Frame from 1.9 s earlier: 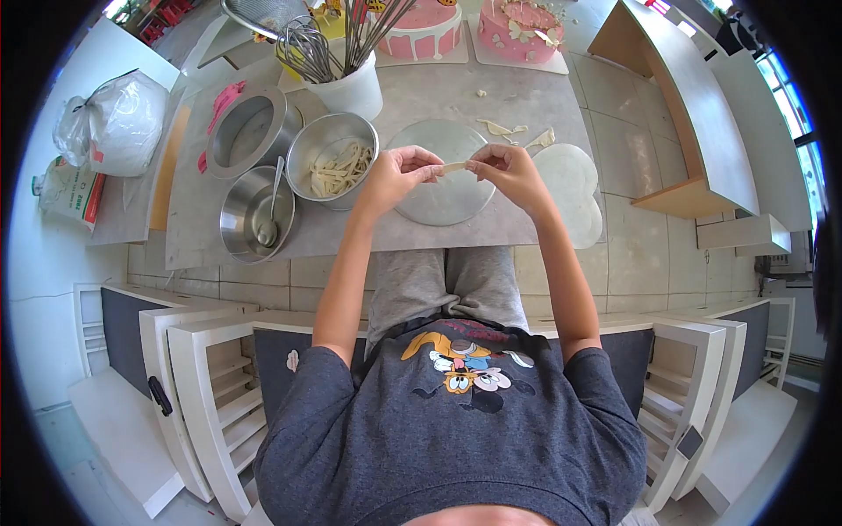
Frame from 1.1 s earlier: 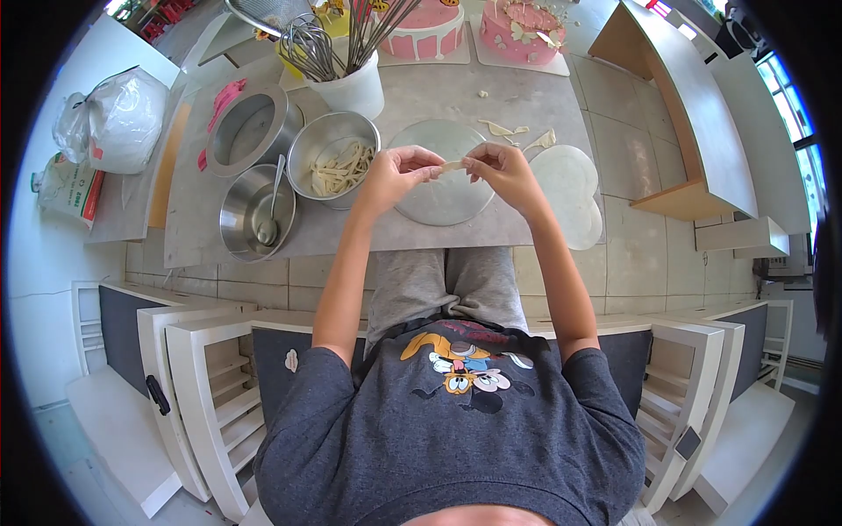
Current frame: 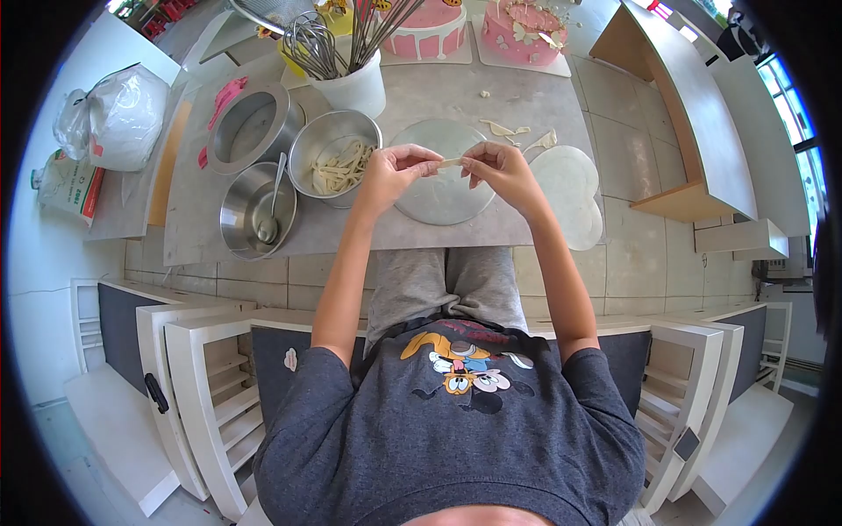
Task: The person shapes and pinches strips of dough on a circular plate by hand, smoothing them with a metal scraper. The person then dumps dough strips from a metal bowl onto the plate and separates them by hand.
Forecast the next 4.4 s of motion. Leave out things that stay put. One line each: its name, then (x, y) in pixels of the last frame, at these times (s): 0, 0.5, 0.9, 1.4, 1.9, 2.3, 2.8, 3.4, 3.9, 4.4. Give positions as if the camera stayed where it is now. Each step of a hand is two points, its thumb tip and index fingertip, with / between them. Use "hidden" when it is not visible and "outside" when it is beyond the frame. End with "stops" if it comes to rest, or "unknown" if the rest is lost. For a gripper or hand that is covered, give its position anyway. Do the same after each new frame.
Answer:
heart-shaped metal scraper: (568, 192) (568, 192) (568, 192) (568, 192) (568, 192) (568, 192) (556, 190) (565, 192) (567, 194) (575, 155)
long dough strip: (451, 162) (454, 165) (449, 164) (443, 162) (435, 160) (351, 137) hidden hidden hidden hidden
narrow dough piece: (500, 129) (500, 129) (500, 129) (500, 129) (500, 129) (500, 129) (500, 129) (493, 127) (460, 173) (445, 172)
left hand: (435, 166)/(439, 161) (445, 169)/(446, 162) (439, 164)/(439, 162) (432, 162)/(433, 160) (399, 137)/(403, 138) (320, 125)/(327, 124) (432, 136)/(433, 129) (485, 126)/(484, 119) (459, 159)/(467, 151) (433, 157)/(433, 139)
right hand: (462, 162)/(458, 161) (456, 166)/(454, 169) (453, 164)/(454, 170) (455, 163)/(452, 168) (455, 170)/(448, 163) (463, 160)/(455, 154) (574, 175)/(574, 171) (575, 216)/(609, 213) (585, 209)/(603, 210) (596, 182)/(606, 176)

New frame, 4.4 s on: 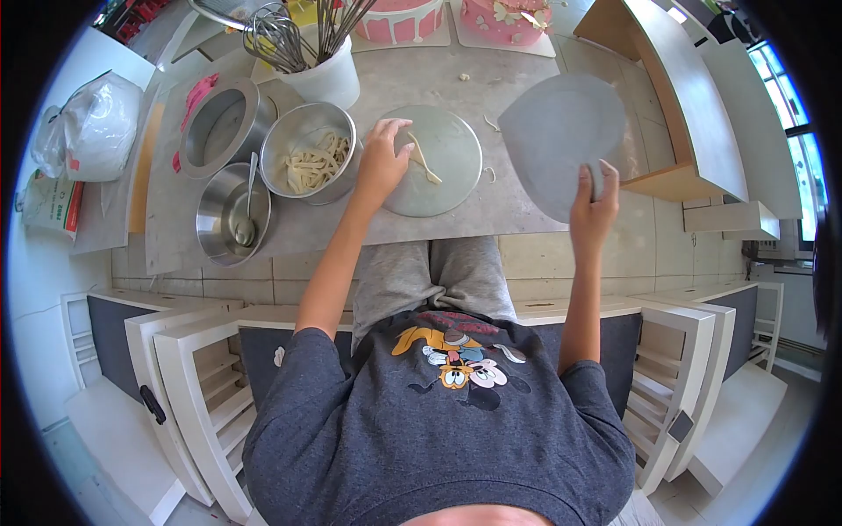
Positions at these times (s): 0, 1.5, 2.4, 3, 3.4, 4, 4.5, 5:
heart-shaped metal scraper: (562, 142) (411, 134) (526, 131) (518, 144) stops
narrow dough piece: (424, 162) (405, 157) (419, 162) (438, 155) (412, 154) stops
left hand: (410, 146)/(410, 128) (400, 179)/(406, 156) (412, 153)/(402, 141) (435, 158)/(429, 141) (408, 148)/(405, 139) (417, 148)/(415, 146) (407, 147)/(408, 142) (405, 145)/(406, 140)
right hand: (584, 170)/(595, 163) (439, 174)/(443, 146) (556, 141)/(565, 135) (439, 168)/(442, 168) (475, 140)/(469, 145) (423, 163)/(423, 165) stops

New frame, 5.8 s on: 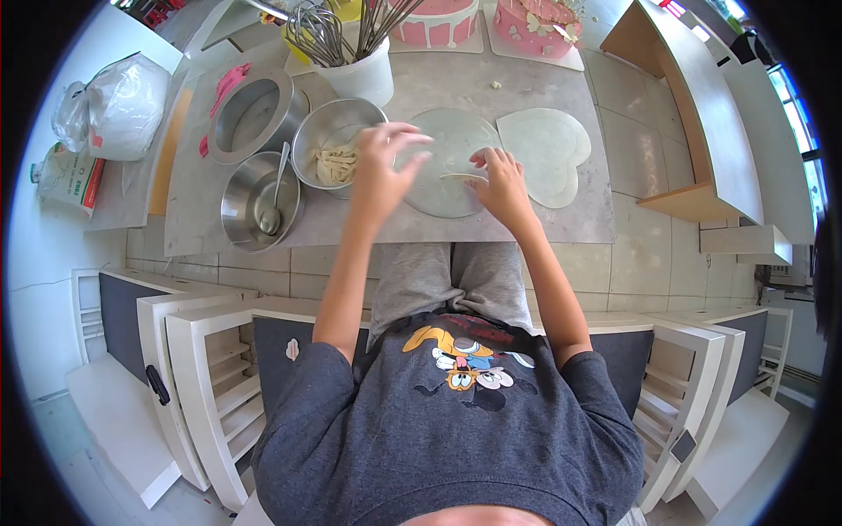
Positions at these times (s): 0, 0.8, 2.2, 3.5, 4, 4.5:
left hand: (422, 157)/(418, 142) (448, 167)/(447, 165) (444, 161)/(443, 155) (452, 159)/(452, 149) (470, 177)/(468, 172) (463, 165)/(462, 163)

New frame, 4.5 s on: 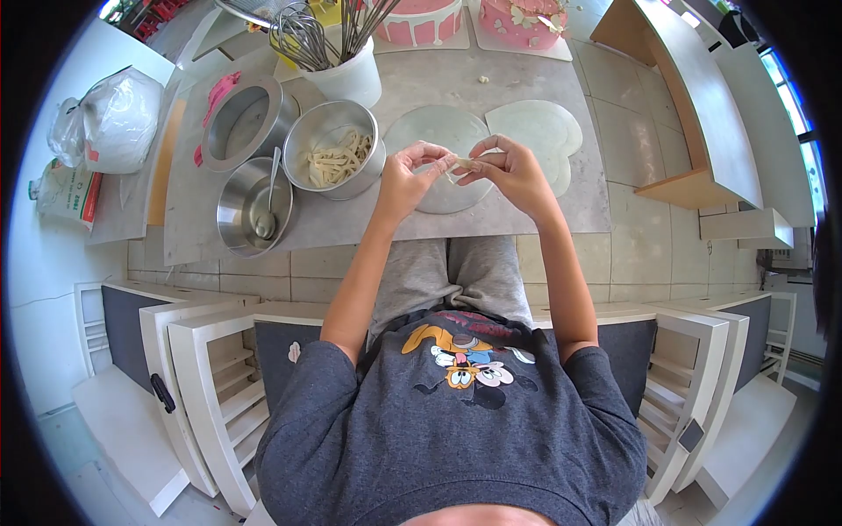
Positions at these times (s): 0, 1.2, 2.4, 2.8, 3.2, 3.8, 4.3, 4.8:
heart-shaped metal scraper: (538, 143) (538, 143) (542, 132) (565, 131) (628, 154) (627, 153) (588, 133) (471, 114)
thin dough strip: (451, 172) (331, 145) hidden hidden hidden hidden hidden hidden
triangular dough piece: hidden hidden hidden hidden (556, 125) (555, 127) (456, 146) (448, 145)
left hand: (450, 160)/(450, 158) (324, 114)/(324, 111) (371, 116)/(370, 108) (436, 140)/(440, 134) (496, 144)/(498, 137) (552, 125)/(544, 116) (442, 143)/(436, 129) (441, 174)/(445, 150)
right hand: (472, 162)/(476, 157) (529, 156)/(560, 151) (568, 162)/(570, 154) (589, 167)/(591, 158) (602, 176)/(604, 164) (596, 172)/(603, 159) (581, 159)/(582, 153) (494, 144)/(501, 145)

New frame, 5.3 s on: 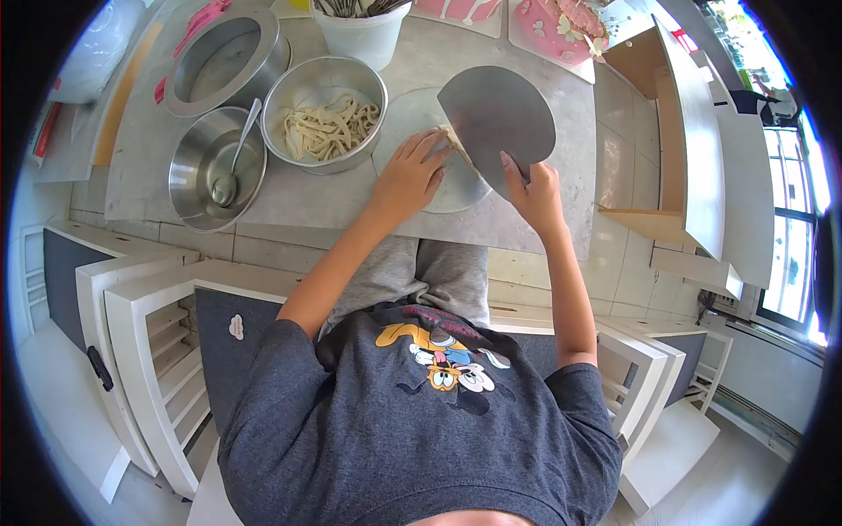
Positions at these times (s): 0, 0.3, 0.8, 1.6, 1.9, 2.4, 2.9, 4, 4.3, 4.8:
heart-shaped metal scraper: (499, 124) (481, 114) (475, 109) (497, 108) (504, 112) (568, 116) (570, 147) stops
triangular dough piece: (454, 141) (456, 143) (458, 147) (459, 139) (459, 136) (474, 154) (478, 157) (459, 144) (454, 140) (457, 135)
right hand: (505, 159)/(510, 160) (499, 145)/(508, 154) (493, 139)/(511, 153) (506, 149)/(506, 140) (507, 153)/(516, 155) (568, 135)/(560, 132) (545, 154)/(550, 165) (460, 158)/(451, 157) (461, 156)/(451, 157) (465, 149)/(455, 146)

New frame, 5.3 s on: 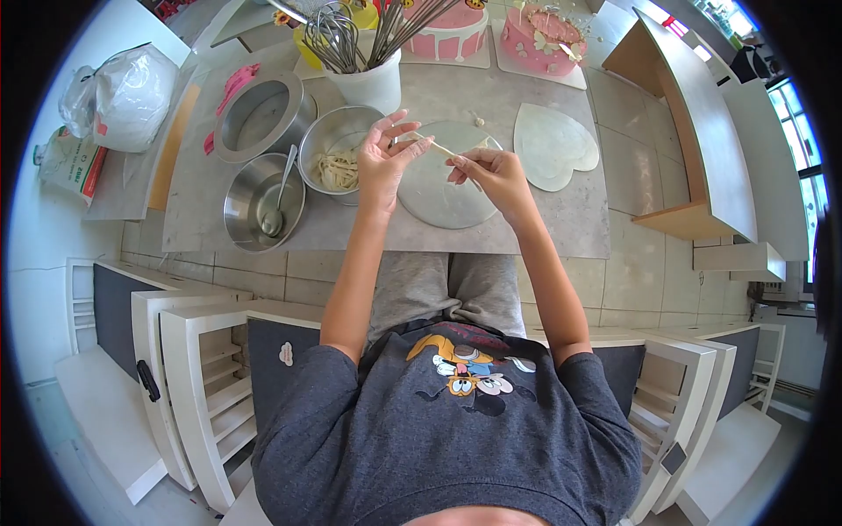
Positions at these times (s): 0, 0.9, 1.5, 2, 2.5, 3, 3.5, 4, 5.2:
metal bowl of dough strips: (342, 153) (342, 153) (342, 153) (342, 153) (342, 153) (342, 153) (342, 153) (345, 153) (456, 126)
pile of dough strips: (339, 168) (339, 168) (339, 168) (339, 168) (339, 168) (339, 168) (339, 168) (339, 168) (432, 151)
small dough offcut: (482, 143) (478, 149) (470, 159) (461, 157) hidden hidden hidden hidden hidden
left hand: (426, 143)/(405, 114) (410, 144)/(407, 134) (464, 160)/(464, 158) (447, 157)/(450, 156) (345, 139)/(346, 135) (330, 162)/(331, 155) (456, 209)/(446, 174) (342, 192)/(320, 194) (415, 158)/(399, 110)
right hand: (456, 158)/(450, 163) (489, 152)/(490, 139) (475, 159)/(475, 156) (473, 157)/(470, 157) (476, 116)/(484, 112) (503, 153)/(509, 141) (524, 213)/(529, 206) (378, 158)/(371, 147) (459, 160)/(422, 129)

